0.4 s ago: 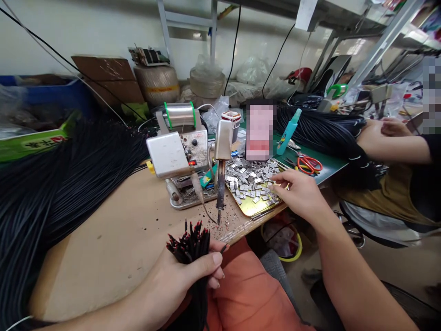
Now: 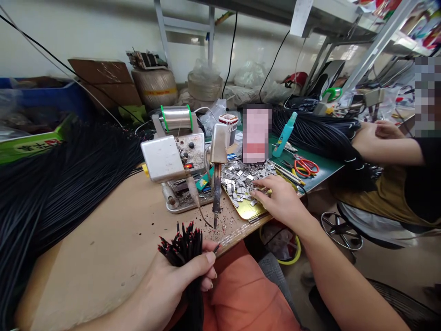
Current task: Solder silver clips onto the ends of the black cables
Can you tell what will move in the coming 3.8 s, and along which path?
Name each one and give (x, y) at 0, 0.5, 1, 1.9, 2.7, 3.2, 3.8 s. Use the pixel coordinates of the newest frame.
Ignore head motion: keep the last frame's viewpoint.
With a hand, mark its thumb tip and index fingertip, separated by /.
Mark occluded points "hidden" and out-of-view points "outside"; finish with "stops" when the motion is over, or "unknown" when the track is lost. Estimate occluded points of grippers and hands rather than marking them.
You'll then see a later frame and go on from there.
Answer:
bundle of black cables: (184, 250) (182, 243) (184, 238) (182, 234) (181, 233) (181, 233) (185, 235)
single black cable: (216, 248) (213, 241) (208, 236) stops
small silver clip: hidden hidden (228, 223) (218, 226) (218, 225) (218, 225) (216, 230)
left hand: (218, 252)/(216, 248) (213, 245)/(213, 237) (214, 239)/(212, 233) (212, 237)/(211, 233) (210, 237)/(210, 234) (212, 237)/(211, 233) (216, 240)/(211, 235)
right hand: (254, 191)/(251, 188) (261, 185)/(260, 188) (225, 226)/(224, 216) (218, 227)/(224, 223) stops

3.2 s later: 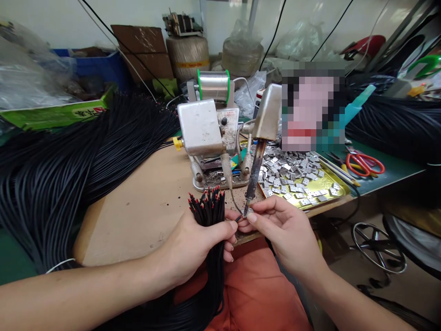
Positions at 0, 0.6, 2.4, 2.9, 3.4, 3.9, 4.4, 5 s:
bundle of black cables: (208, 211) (211, 214) (214, 231) (228, 248) (215, 238) (214, 238) (216, 237) (213, 238)
single black cable: (239, 218) (241, 221) (264, 308) (260, 301) stops
small silver clip: (249, 211) (246, 217) (282, 259) hidden hidden hidden hidden hidden
left hand: (241, 223)/(238, 218) (246, 227)/(239, 221) (254, 238)/(244, 241) (272, 268)/(260, 280) (256, 248)/(246, 244) (257, 248)/(246, 248) (257, 251)/(247, 256) (257, 247)/(243, 249)
right hand: (248, 215)/(255, 211) (247, 217)/(255, 214) (279, 262)/(278, 258) (247, 249)/(252, 252) (258, 238)/(265, 241) (263, 238)/(255, 241) (271, 232)/(264, 240) (260, 240)/(256, 245)

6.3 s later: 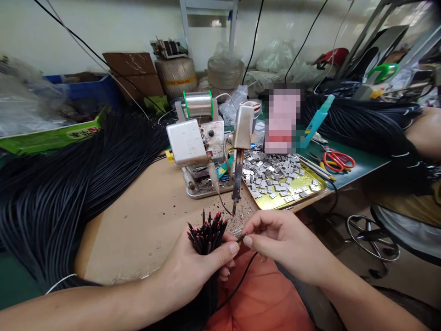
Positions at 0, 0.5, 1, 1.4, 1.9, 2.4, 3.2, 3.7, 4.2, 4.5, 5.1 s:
right hand: (242, 240)/(243, 240) (240, 245)/(244, 243) (267, 194)/(262, 196) (282, 168)/(274, 157) (280, 164)/(271, 153) (281, 165)/(273, 156) (296, 144)/(289, 132) (299, 142)/(292, 127) (289, 149)/(283, 135) (288, 138)/(283, 124) (292, 140)/(286, 126)

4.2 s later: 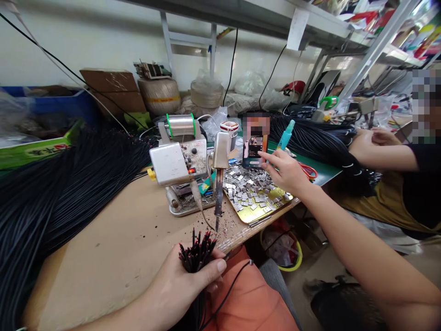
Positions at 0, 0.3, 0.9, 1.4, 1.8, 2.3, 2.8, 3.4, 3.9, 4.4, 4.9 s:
bundle of black cables: (196, 257) (196, 256) (197, 256) (194, 254) (187, 248) (185, 240) (185, 238) (184, 237) (184, 237) (185, 237) (187, 239)
single black cable: (227, 256) (227, 255) (227, 255) (224, 251) (216, 244) (214, 238) stops
left hand: (230, 259)/(219, 259) (228, 259)/(219, 259) (229, 260)/(220, 260) (226, 256)/(221, 249) (217, 247)/(215, 242) (213, 243)/(213, 237) (212, 242)/(213, 236) (212, 240)/(212, 235) (212, 239)/(212, 234) (212, 240)/(212, 235) (216, 241)/(214, 238)
right hand: (264, 164)/(258, 153) (262, 155)/(257, 143) (265, 157)/(260, 145) (258, 206)/(255, 205) (257, 203)/(251, 203) (225, 230)/(223, 226) (218, 231)/(228, 227) (218, 232)/(224, 226) (219, 231)/(223, 225) (218, 232)/(223, 226) (217, 234)/(225, 230)

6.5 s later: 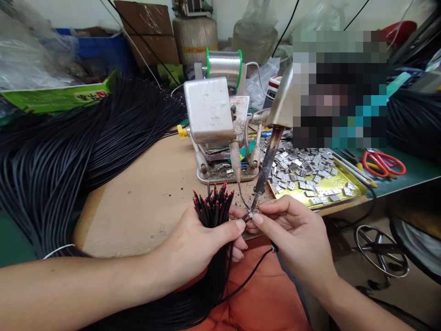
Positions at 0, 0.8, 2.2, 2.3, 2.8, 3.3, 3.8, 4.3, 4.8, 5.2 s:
bundle of black cables: (214, 211) (227, 233) (219, 230) (219, 230) (218, 234) (219, 236) (220, 230) (221, 223) (215, 211) (213, 208)
single black cable: (246, 218) (264, 291) (251, 277) stops
small silver clip: (252, 213) hidden hidden hidden hidden (274, 250) stops
small silver clip: hidden hidden hidden hidden hidden hidden hidden (296, 167) (261, 211) (260, 210)
left hand: (253, 220)/(246, 215) (270, 246)/(260, 253) (269, 248)/(250, 245) (269, 247)/(250, 244) (270, 252)/(254, 253) (265, 254)/(249, 251) (264, 246)/(248, 243) (264, 242)/(250, 231) (254, 230)/(249, 218) (253, 226)/(246, 216)
right hand: (254, 217)/(262, 214) (302, 249)/(298, 226) (257, 244)/(267, 243) (257, 245)/(269, 242) (268, 260)/(276, 252) (304, 178)/(299, 179) (277, 168)/(267, 163) (304, 177)/(296, 177) (259, 216)/(264, 208) (263, 210)/(261, 203)

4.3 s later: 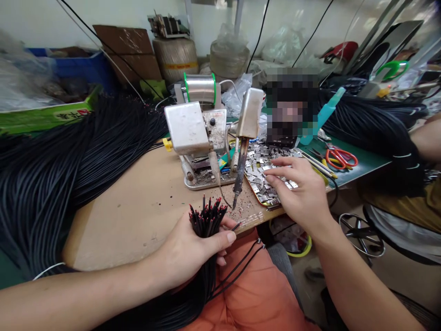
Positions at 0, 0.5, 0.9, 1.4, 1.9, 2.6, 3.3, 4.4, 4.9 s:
bundle of black cables: (207, 222) (202, 213) (200, 210) (199, 208) (199, 207) (198, 206) (199, 206) stops
small silver clip: (267, 168) (241, 208) (240, 207) (237, 206) (237, 205) (237, 205) (237, 206) (234, 212) (234, 213)
left hand: (243, 233)/(233, 226) (235, 225)/(232, 215) (233, 221)/(229, 214) (232, 218)/(229, 213) (230, 218)/(226, 211) (232, 218)/(227, 212) (232, 219)/(227, 214) stops
right hand: (274, 176)/(268, 177) (238, 212)/(243, 206) (242, 207)/(241, 201) (237, 207)/(239, 201) (237, 207)/(240, 202) (238, 208)/(241, 202) (236, 208)/(240, 204) (235, 210)/(241, 209) (234, 217)/(242, 212)

